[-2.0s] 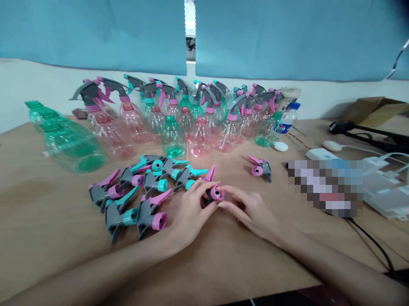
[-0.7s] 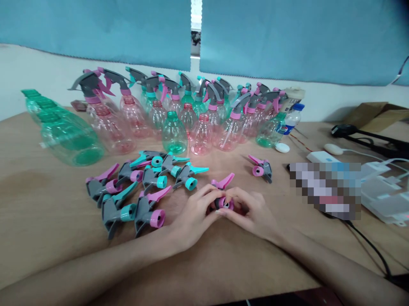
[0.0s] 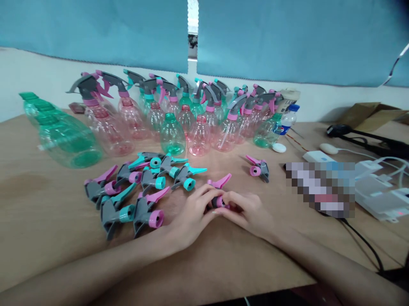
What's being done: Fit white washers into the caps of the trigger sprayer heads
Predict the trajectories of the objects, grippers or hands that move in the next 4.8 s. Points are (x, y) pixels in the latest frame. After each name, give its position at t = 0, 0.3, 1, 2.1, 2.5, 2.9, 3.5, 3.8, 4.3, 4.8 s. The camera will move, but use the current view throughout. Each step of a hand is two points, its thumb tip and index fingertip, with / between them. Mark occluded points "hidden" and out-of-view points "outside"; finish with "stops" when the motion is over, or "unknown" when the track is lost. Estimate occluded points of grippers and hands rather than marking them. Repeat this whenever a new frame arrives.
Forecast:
small white washer: (223, 200) (222, 199) (223, 201) (221, 198) (221, 197) (219, 195) (241, 169) (226, 188) (220, 197) (220, 198)
left hand: (223, 209)/(228, 200) (223, 206)/(228, 197) stops
right hand: (217, 212)/(227, 213) (222, 208)/(229, 202) (219, 214)/(220, 202) (223, 202)/(222, 208) (226, 204)/(227, 206) (226, 199)/(224, 198) (246, 169)/(246, 174) (230, 188)/(226, 183) (228, 196)/(220, 195) (227, 198)/(227, 194)

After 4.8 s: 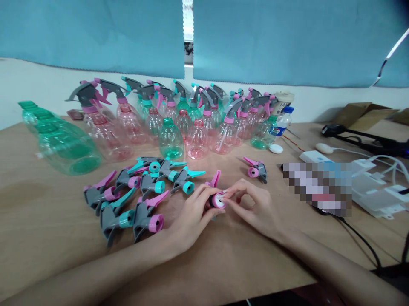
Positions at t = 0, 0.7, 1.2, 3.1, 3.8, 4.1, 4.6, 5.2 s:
pink and gray trigger sprayer head: (215, 197) (215, 199) (215, 199) hidden (251, 175) stops
teal and gray trigger sprayer head: (184, 180) (184, 180) (184, 180) (184, 180) (186, 180) (197, 191) (208, 197) (207, 195)
left hand: (221, 207)/(225, 198) (217, 209)/(227, 199) (216, 209)/(225, 199) (221, 231)/(224, 232) (189, 201)/(202, 188) (194, 205)/(209, 198) (213, 207)/(218, 199) (211, 206)/(214, 195)
right hand: (226, 200)/(226, 196) (228, 209)/(221, 193) (226, 207)/(218, 187) (245, 176)/(239, 178) (214, 185)/(210, 186) (216, 190)/(212, 190) (219, 186)/(219, 183) (207, 219)/(210, 199)

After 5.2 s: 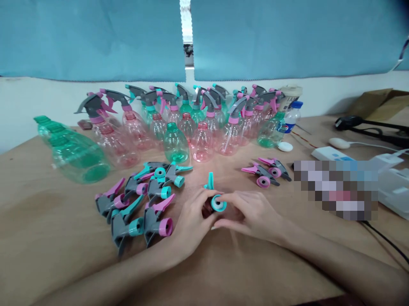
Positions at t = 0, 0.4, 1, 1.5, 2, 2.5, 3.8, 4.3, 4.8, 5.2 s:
teal and gray trigger sprayer head: (215, 200) (215, 200) (217, 200) (221, 205) (223, 205) (223, 204) (222, 202) (224, 203) (222, 203) (219, 201)
small white washer: (219, 203) (217, 203) (219, 203) (223, 209) (224, 209) (225, 209) (224, 207) (227, 211) (229, 206) (231, 202)
left hand: (220, 211)/(223, 200) (222, 212)/(225, 195) (220, 213)/(224, 201) (221, 216)/(226, 207) (221, 217)/(229, 208) (224, 216)/(229, 209) (221, 215)/(227, 206) (221, 217)/(224, 214) (227, 215)/(230, 208) (226, 214)/(230, 203)
right hand: (216, 226)/(218, 204) (218, 222)/(220, 201) (218, 222)/(218, 204) (220, 224)/(222, 211) (219, 226)/(224, 221) (222, 220)/(221, 208) (223, 216)/(223, 208) (219, 218)/(221, 209) (218, 217)/(231, 219) (224, 203)/(227, 202)

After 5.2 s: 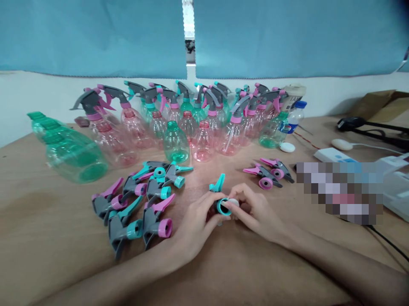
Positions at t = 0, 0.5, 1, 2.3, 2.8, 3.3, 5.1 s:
teal and gray trigger sprayer head: (221, 202) (216, 196) (214, 197) (219, 202) (219, 202) (219, 201) (228, 196)
small white washer: (233, 204) (238, 185) (227, 193) (223, 205) (222, 206) (223, 206) (230, 201)
left hand: (228, 216)/(233, 205) (220, 208)/(224, 198) (224, 208)/(224, 195) (223, 215)/(225, 200) (221, 213)/(226, 201) (221, 214)/(228, 200) (229, 208)/(238, 194)
right hand: (227, 205)/(229, 204) (235, 183)/(228, 177) (230, 194)/(227, 196) (231, 209)/(226, 205) (226, 207)/(225, 204) (230, 210)/(225, 208) (243, 221)/(235, 218)

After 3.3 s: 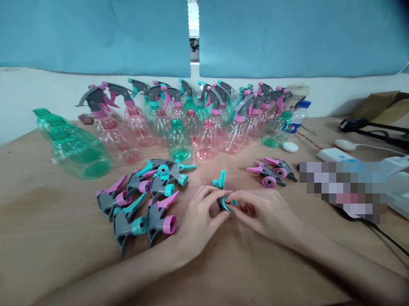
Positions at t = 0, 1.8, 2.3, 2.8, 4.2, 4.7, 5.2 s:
teal and gray trigger sprayer head: (223, 199) (233, 193) (301, 188) (302, 197) stops
pink and gray trigger sprayer head: (159, 220) (159, 220) (159, 220) (159, 220) (210, 220) (218, 201) (216, 196)
small white washer: (227, 203) (234, 198) hidden hidden hidden hidden hidden
left hand: (225, 211)/(233, 197) (234, 205)/(242, 192) (306, 208)/(328, 211) (253, 196)/(263, 193) (216, 232)/(215, 218) (222, 210)/(226, 199) (221, 204)/(224, 192)
right hand: (234, 207)/(229, 205) (250, 217)/(241, 215) unknown

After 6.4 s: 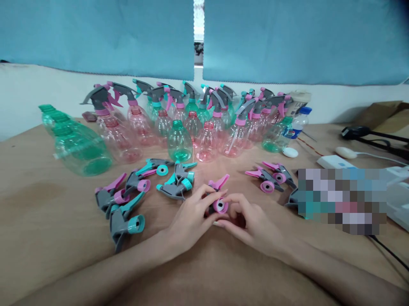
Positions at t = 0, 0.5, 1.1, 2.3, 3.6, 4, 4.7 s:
small white washer: (220, 205) (222, 207) (224, 212) (224, 215) (233, 191) (236, 192) (234, 203)
left hand: (220, 211)/(229, 194) (219, 212)/(228, 205) (218, 215)/(226, 211) (229, 216)/(228, 209) (227, 213)/(226, 202) (227, 213)/(225, 204) (231, 221)/(228, 203)
right hand: (220, 223)/(221, 205) (219, 222)/(218, 206) (219, 225)/(219, 214) (223, 217)/(227, 217) (232, 194)/(236, 196) (235, 192)/(230, 189) (232, 206)/(232, 204)

